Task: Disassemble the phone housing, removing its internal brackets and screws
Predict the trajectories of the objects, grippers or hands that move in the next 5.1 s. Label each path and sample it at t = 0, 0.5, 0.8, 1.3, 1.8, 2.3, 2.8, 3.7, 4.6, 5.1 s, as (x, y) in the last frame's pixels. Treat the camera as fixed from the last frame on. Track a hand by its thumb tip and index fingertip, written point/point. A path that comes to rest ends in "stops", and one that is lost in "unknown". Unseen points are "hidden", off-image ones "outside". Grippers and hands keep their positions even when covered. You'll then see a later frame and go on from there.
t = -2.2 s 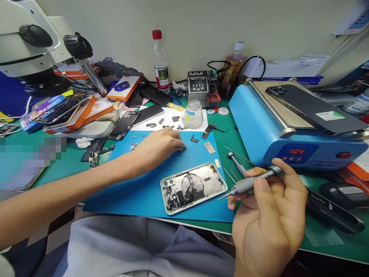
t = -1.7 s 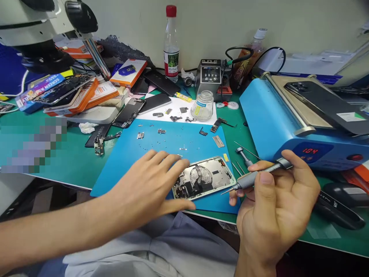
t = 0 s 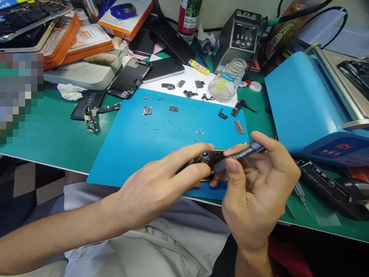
gray precision screwdriver: (235, 157) (220, 151) (222, 145) (230, 147) (231, 153) (227, 154) (228, 153) (227, 152) (232, 155) (247, 169)
left hand: (194, 179)/(209, 174) (191, 177)/(205, 174) (196, 179)/(204, 172) (195, 176)/(203, 169) (196, 179)/(201, 169) (195, 178)/(200, 169) (195, 178)/(199, 170) (194, 177)/(199, 171) (198, 177)/(203, 165) (201, 188)/(200, 174)
right hand: (222, 161)/(254, 131) (222, 159)/(226, 121) (223, 156)/(230, 121) (215, 155)/(235, 123) (228, 155)/(248, 127) (228, 148)/(244, 127) (229, 147)/(244, 125) (226, 146)/(238, 120) (231, 146)/(246, 118) (247, 169)/(280, 147)

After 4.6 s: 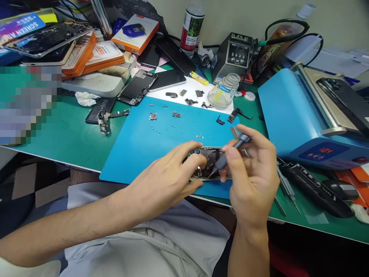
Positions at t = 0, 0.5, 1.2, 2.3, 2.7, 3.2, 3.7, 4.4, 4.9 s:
opened white phone housing: (212, 163) (214, 166) (214, 166) (221, 168) (223, 169) (223, 169) (210, 169) stops
gray precision screwdriver: (227, 155) (240, 168) (236, 169) (270, 176) (279, 182) (269, 183) (223, 163) (220, 159) (206, 157)
left hand: (198, 176)/(202, 164) (200, 186)/(200, 173) (203, 183)/(201, 175) (219, 164)/(212, 165) (221, 125)/(213, 126) (205, 179)/(203, 153) (192, 182)/(203, 171) (193, 181)/(204, 175) (190, 179)/(202, 176)
right hand: (226, 148)/(238, 125) (240, 167)/(266, 149) (235, 166)/(258, 148) (270, 173)/(305, 165) (276, 180)/(317, 174) (272, 177)/(306, 163) (217, 163)/(237, 140) (213, 161)/(226, 135) (214, 158)/(201, 130)

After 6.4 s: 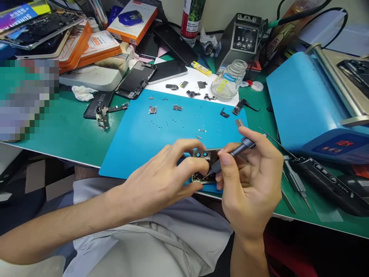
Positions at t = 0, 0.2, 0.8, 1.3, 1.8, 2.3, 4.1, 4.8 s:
gray precision screwdriver: (228, 157) (227, 157) (226, 156) (226, 156) (220, 148) (226, 155) (212, 150) (231, 161)
left hand: (196, 177)/(202, 169) (196, 178)/(202, 171) (194, 176)/(202, 172) (193, 174)/(202, 174) (196, 176)/(202, 172) (193, 177)/(201, 174) (194, 177)/(199, 171) (199, 185)/(198, 165)
right hand: (220, 155)/(240, 129) (220, 155)/(238, 129) (218, 154)/(234, 128) (216, 157)/(234, 128) (209, 154)/(218, 126) (222, 155)/(240, 128) (220, 148)/(213, 121) (230, 158)/(244, 137)

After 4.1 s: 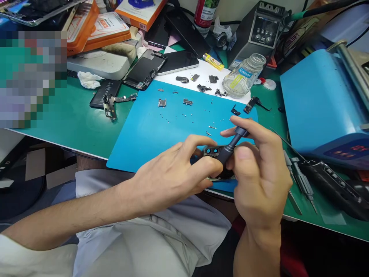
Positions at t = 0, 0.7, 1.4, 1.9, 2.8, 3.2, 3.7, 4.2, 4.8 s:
opened white phone housing: (225, 162) (230, 162) (243, 165) (260, 172) (233, 165) (219, 158) (180, 168) (177, 163) (176, 160)
gray precision screwdriver: (229, 148) (249, 161) (277, 168) (320, 184) (291, 181) (324, 169) (284, 159) (302, 157) hidden
left hand: (205, 175)/(212, 170) (209, 183)/(209, 164) (217, 161)/(212, 164) (243, 115)/(235, 120) (209, 186)/(214, 150) (199, 136)/(205, 88) (217, 143)/(215, 144) (160, 179)/(170, 148) (163, 178)/(168, 152)
right hand: (237, 147)/(233, 118) (247, 158)/(266, 137) (292, 166)/(324, 149) (330, 182)/outside (267, 168)/outside (362, 159)/outside (275, 152)/(314, 132) (283, 148)/(345, 124) (251, 168)/(247, 149)

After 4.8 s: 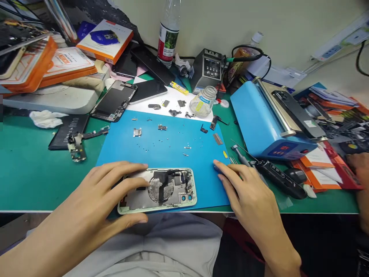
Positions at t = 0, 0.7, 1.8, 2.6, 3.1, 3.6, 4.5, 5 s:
opened white phone housing: (157, 190) (157, 192) (165, 189) (164, 189) (161, 189) stops
gray precision screwdriver: (244, 159) (254, 164) (216, 161) (212, 163) (216, 166) (216, 167) (213, 167) (211, 171)
left hand: (146, 212)/(149, 182) (139, 208)/(147, 186) (173, 185)/(186, 174) (178, 184)/(185, 174) (188, 178)/(184, 178) (181, 174)/(181, 178) stops
right hand: (222, 179)/(217, 163) (247, 165)/(249, 164) (207, 160)/(225, 141) (204, 169)/(223, 142) (204, 164)/(232, 141) (203, 167)/(231, 144) (199, 167)/(222, 146) (194, 168)/(212, 155)

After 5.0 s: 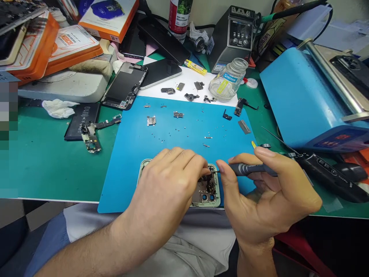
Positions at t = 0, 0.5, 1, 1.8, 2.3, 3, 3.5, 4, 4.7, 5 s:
opened white phone housing: (180, 185) (181, 187) (184, 187) (184, 191) (184, 191) (188, 187) (190, 188) (191, 185) (186, 188) (183, 194)
gray precision screwdriver: (247, 168) (251, 162) (294, 172) (323, 194) (322, 191) (259, 200) (245, 192) (251, 195) (261, 191) (281, 182)
left hand: (203, 168)/(200, 175) (209, 168)/(202, 173) (207, 167)/(203, 172) (237, 146)/(230, 150) (227, 144)/(225, 149) (185, 204)/(179, 179) (184, 203)/(179, 185) (186, 202)/(180, 184) (176, 211)/(180, 185) (204, 197)/(206, 173)
right hand: (219, 163)/(256, 149) (225, 167)/(277, 138) (277, 164)/(341, 146) (334, 189)/outside (340, 188)/outside (227, 181)/(281, 186) (227, 190)/(231, 197) (234, 197)/(239, 195) (238, 186)/(287, 169) (282, 181)/(314, 154)

